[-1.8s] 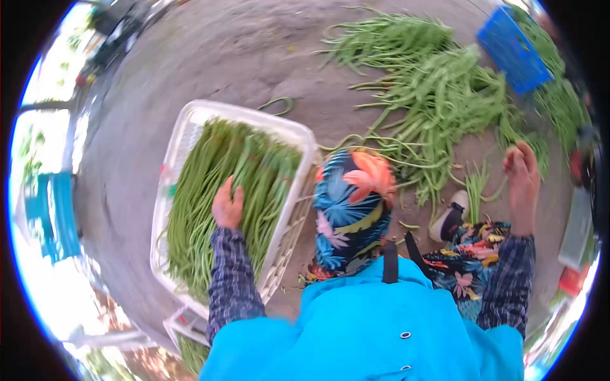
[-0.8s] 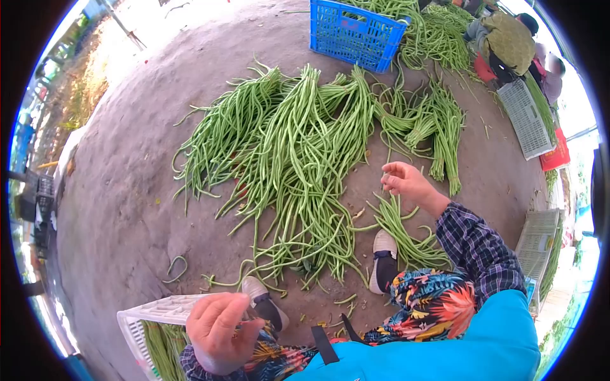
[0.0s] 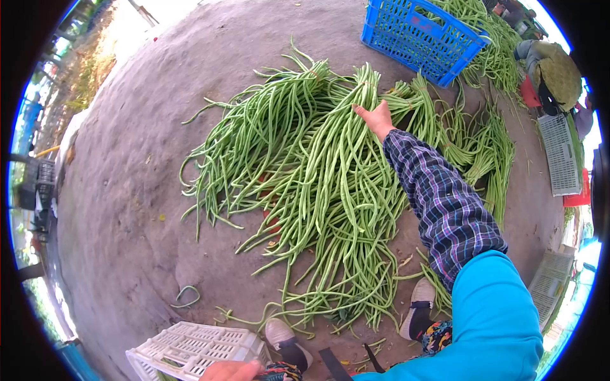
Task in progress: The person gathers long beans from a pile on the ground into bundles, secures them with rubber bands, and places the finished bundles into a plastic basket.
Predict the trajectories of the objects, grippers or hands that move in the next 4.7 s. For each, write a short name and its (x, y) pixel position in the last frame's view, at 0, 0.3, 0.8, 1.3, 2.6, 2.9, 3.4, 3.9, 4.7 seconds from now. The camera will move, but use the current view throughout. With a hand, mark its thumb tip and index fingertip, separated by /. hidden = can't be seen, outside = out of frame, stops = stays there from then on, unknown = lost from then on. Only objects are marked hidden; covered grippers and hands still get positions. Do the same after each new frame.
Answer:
thick bundle of long beans: (347, 133) (345, 135) (357, 126) (337, 354) (317, 318) (310, 328) (306, 333) (320, 329) (316, 322)
red rubber band: hidden hidden (369, 85) hidden hidden hidden outside outside outside
left hand: outside/(254, 362) (266, 378)/(247, 353) outside unknown
right hand: (353, 107)/(382, 102) (356, 108)/(363, 110) (389, 148)/(385, 116) unknown

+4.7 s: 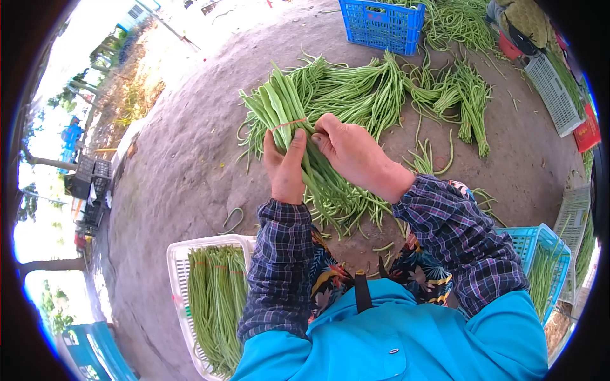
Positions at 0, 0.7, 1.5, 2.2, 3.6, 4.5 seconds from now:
thick bundle of long beans: (307, 157) (342, 233) (396, 271) (383, 256) (373, 255) (370, 253)
red rubber band: (290, 124) (342, 231) (395, 276) (383, 248) (374, 248) (370, 246)
left hand: (300, 132)/(288, 118) (367, 244)/(333, 218) (400, 293)/(408, 269) (393, 259)/(396, 247) (385, 258)/(386, 246) (379, 256)/(383, 245)
right hand: (318, 137)/(325, 132) (370, 231)/(367, 228) (408, 282)/(412, 280) (397, 249)/(400, 246) (390, 254)/(391, 251) (388, 250)/(386, 244)

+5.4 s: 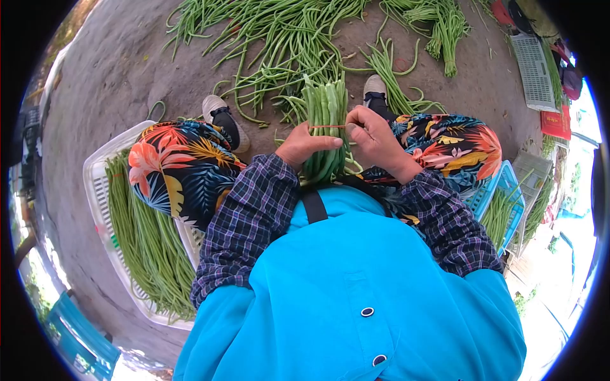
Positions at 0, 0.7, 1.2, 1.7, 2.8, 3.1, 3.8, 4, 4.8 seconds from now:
thick bundle of long beans: (325, 138) (328, 145) (335, 140) (352, 169) (363, 172) (363, 153) (350, 127) (346, 125) (318, 131)
red rubber band: (328, 126) (330, 133) (340, 131) (392, 117) (456, 52) (439, 46) (407, 45) hidden hidden
left hand: (339, 143)/(341, 128) (345, 149)/(341, 130) (347, 155)/(327, 133) (347, 196)/(358, 174) (360, 194)/(360, 176) (361, 174)/(359, 165) (354, 136)/(353, 138) (346, 134)/(355, 133) (317, 127)/(333, 127)
right hand: (350, 128)/(352, 126) (348, 150)/(350, 143) (347, 139)/(356, 140) (396, 87)/(405, 94) (465, 58)/(459, 58) (439, 51)/(435, 52) (418, 46)/(418, 44) (431, 31)/(429, 30) (324, 141)/(335, 127)

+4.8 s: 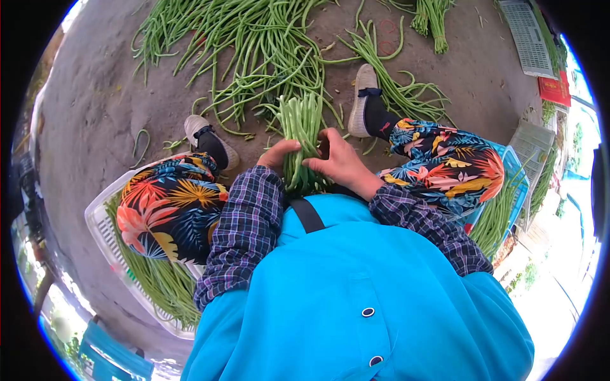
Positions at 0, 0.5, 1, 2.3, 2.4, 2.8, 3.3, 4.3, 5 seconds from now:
thick bundle of long beans: (302, 148) (294, 141) stops
small bunch of long beans: hidden (318, 96) (399, 79) (350, 93) (356, 91) (331, 101) (323, 101) (313, 100) (320, 95)
left hand: (299, 145)/(318, 138) (272, 119)/(295, 116) (265, 122)/(288, 113) (267, 123)/(298, 114) (267, 124)/(296, 115) (269, 123)/(296, 113) (280, 124)/(299, 116) (276, 126)/(295, 113) (274, 123)/(296, 108)
right hand: (309, 159)/(319, 140) (318, 106)/(308, 108) (389, 74)/(386, 71) (348, 92)/(338, 92) (355, 85)/(345, 86) (317, 117)/(320, 112) (307, 122)/(309, 113) (308, 119)/(308, 106) (306, 108)/(301, 105)

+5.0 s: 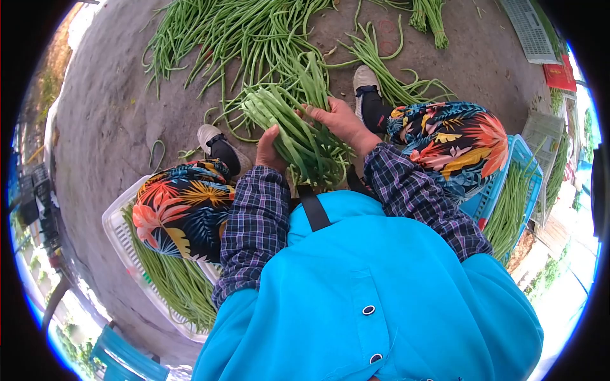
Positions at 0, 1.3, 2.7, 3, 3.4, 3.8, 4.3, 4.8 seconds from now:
thick bundle of long beans: (299, 141) (295, 139) (296, 140) (296, 137) (290, 139) (287, 139) (286, 142) (294, 143)
small bunch of long beans: (318, 97) (311, 99) (312, 101) (320, 93) (341, 91) (357, 88) (346, 95) (314, 103)
left hand: (276, 125)/(298, 111) (270, 122)/(292, 107) (273, 126)/(288, 106) (273, 124)/(293, 103) (267, 124)/(287, 101) (263, 125)/(284, 101) (258, 128)/(278, 104) (268, 120)/(287, 102)
right hand: (306, 110)/(302, 107) (304, 117)/(300, 111) (306, 123)/(305, 114) (310, 115)/(309, 104) (325, 92)/(322, 86) (347, 82)/(339, 84) (332, 96)/(330, 96) (301, 135)/(307, 123)

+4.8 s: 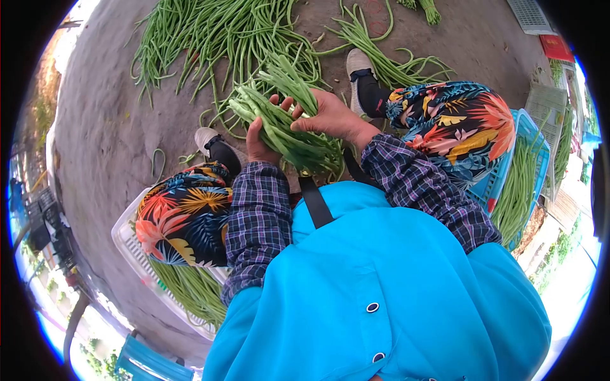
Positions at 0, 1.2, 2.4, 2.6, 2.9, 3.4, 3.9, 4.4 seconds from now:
small bunch of long beans: (302, 95) (304, 94) (334, 85) (353, 76) (342, 76) (378, 64) (350, 71) (371, 62)
left hand: (257, 118)/(275, 96) (261, 113)/(276, 97) (263, 118)/(271, 97) (265, 119)/(273, 98) (270, 113)/(285, 100) (257, 109)/(269, 98) (253, 111)/(267, 99) (259, 106)/(269, 99)
right hand: (293, 130)/(298, 116) (300, 121)/(295, 108) (329, 75)/(318, 79) (354, 54)/(338, 57) (323, 77)/(326, 80) (357, 50)/(360, 52) (330, 70)/(334, 68) (352, 53)/(354, 53)

